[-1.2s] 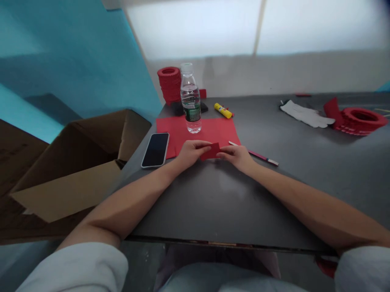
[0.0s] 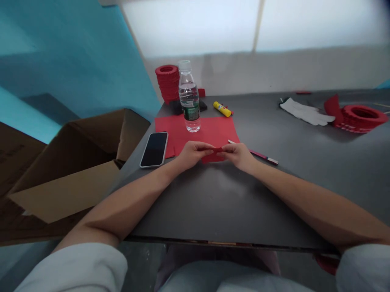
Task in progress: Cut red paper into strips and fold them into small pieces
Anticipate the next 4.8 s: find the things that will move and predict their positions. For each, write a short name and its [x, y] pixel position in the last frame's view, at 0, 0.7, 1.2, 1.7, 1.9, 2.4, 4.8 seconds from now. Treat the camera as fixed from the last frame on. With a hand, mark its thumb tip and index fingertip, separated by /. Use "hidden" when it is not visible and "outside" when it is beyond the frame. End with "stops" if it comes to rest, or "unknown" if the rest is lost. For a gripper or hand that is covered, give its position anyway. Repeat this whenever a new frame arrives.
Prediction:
left hand: [214, 153]/[215, 149] [212, 152]/[215, 147] [211, 150]/[212, 147] [214, 156]/[218, 146] [214, 153]/[215, 152] [211, 144]/[209, 149] [209, 148]/[212, 141]
right hand: [217, 154]/[219, 158] [222, 145]/[223, 147] [223, 146]/[221, 147] [222, 151]/[218, 153] [220, 151]/[218, 155] [220, 146]/[223, 150] [259, 164]/[250, 159]

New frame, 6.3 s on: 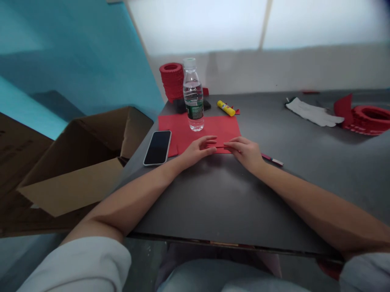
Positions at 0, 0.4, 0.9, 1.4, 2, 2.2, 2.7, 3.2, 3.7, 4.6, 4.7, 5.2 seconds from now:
small folded red paper piece: [220, 148] [218, 148] [218, 148] [219, 148] [220, 149] [220, 149] [220, 150] [219, 146] [220, 151] [220, 165] stops
left hand: [217, 149]/[217, 137] [220, 158]/[219, 139] [218, 159]/[221, 139] [219, 159]/[222, 141] [219, 159]/[223, 144] [219, 160]/[223, 145] [219, 159]/[223, 145] [216, 149]/[217, 133] [214, 148]/[213, 147] [215, 162]/[214, 162] [216, 164]/[213, 165] [210, 172]/[215, 165]
right hand: [227, 147]/[222, 146] [227, 149]/[220, 146] [227, 144]/[223, 144] [226, 145]/[222, 143] [223, 149]/[221, 151] [223, 151]/[224, 153] [222, 150]/[223, 154] [225, 147]/[226, 148] [226, 150]/[225, 152] [226, 158]/[235, 163] [228, 159]/[236, 162] [232, 165]/[228, 164]

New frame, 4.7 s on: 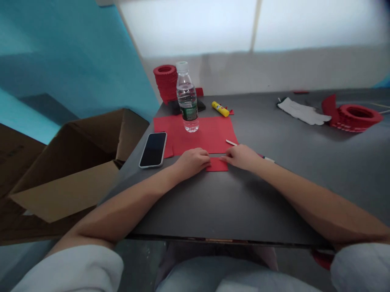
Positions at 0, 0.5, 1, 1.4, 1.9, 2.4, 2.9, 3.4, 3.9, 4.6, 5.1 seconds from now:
small folded red paper piece: [216, 165] [214, 164] [216, 165] [219, 165] [219, 170] [227, 174] [227, 173] stops
slim craft knife with pink-red handle: [255, 152] [255, 152] [255, 152] [255, 152] [255, 152] [255, 152] [255, 152] [248, 145] [247, 144] [240, 141] [238, 132]
left hand: [211, 164]/[209, 165] [205, 172]/[210, 165] [200, 183]/[210, 173] [213, 178]/[221, 165] [216, 166]/[219, 157] [215, 177]/[226, 176] [224, 183]/[235, 177] [232, 181]/[230, 174] [229, 179]/[228, 173] stops
right hand: [223, 159]/[230, 161] [227, 165]/[223, 164] [228, 166]/[224, 165] [226, 173]/[225, 167] [229, 161]/[232, 169] [232, 171]/[235, 174] [240, 180]/[239, 184] [248, 148]/[247, 147] [235, 146]/[245, 161] [231, 144]/[243, 153] [229, 128]/[239, 140]

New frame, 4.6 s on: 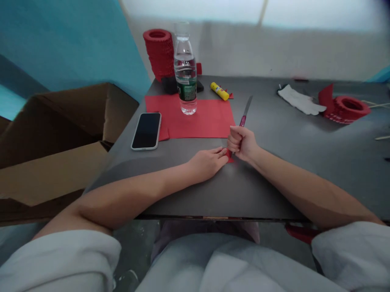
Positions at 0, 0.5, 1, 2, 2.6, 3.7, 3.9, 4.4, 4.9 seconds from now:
slim craft knife with pink-red handle: [241, 124] [239, 115] [261, 167] [256, 173] [255, 170] stops
left hand: [223, 162]/[224, 159] [226, 163]/[225, 160] [224, 163]/[226, 155] [227, 158]/[228, 155] [226, 155]/[229, 150] stops
right hand: [231, 127]/[242, 138] [229, 111]/[239, 124] [265, 173]/[259, 169] [264, 182]/[256, 169] [265, 179]/[255, 167] [267, 180]/[255, 167] stops

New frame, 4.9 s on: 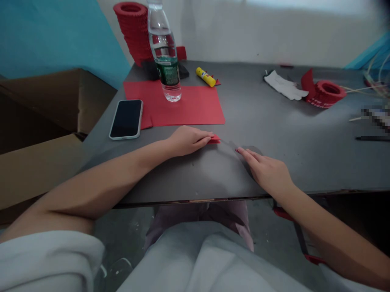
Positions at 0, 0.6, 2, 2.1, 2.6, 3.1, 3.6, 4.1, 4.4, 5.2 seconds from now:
slim craft knife with pink-red handle: [239, 152] [239, 152] [236, 150] [235, 150] [231, 154] [233, 155] [231, 152] [228, 145] [232, 147] [229, 143]
left hand: [209, 139]/[215, 137] [209, 139]/[215, 137] [210, 140]/[214, 138] [210, 140]/[214, 138] [211, 151]/[217, 144] [213, 155]/[218, 145] [213, 159]/[218, 145] stops
right hand: [254, 162]/[239, 151] [254, 163]/[240, 152] [257, 164]/[236, 150] [253, 164]/[234, 148] [243, 166]/[230, 153] [248, 166]/[232, 154] [244, 160]/[229, 150] [238, 153]/[225, 144] [245, 153]/[230, 146] [241, 150]/[227, 142]

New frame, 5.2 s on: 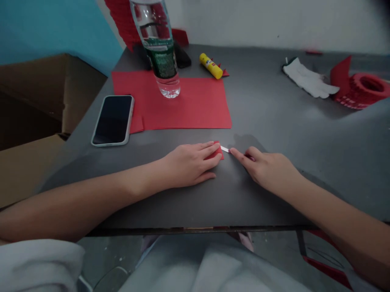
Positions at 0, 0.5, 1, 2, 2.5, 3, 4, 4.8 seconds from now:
small folded red paper piece: [217, 151] [216, 151] [217, 151] [186, 161] [213, 151] [218, 149] [214, 151] [215, 146]
slim craft knife with pink-red handle: [235, 152] [237, 154] [237, 150] [250, 166] [250, 165] [276, 115] [237, 103] [261, 172]
left hand: [215, 175]/[222, 157] [216, 176]/[222, 157] [215, 176]/[221, 158] [187, 158]/[197, 154] [207, 156]/[218, 149] [215, 159]/[220, 152] [212, 175]/[219, 159] [212, 159]/[222, 152]
right hand: [249, 162]/[232, 151] [252, 164]/[235, 152] [251, 162]/[234, 149] [260, 181]/[251, 164] [258, 180]/[251, 160] [261, 98]/[253, 132] [227, 87]/[233, 113] [266, 182]/[256, 170]

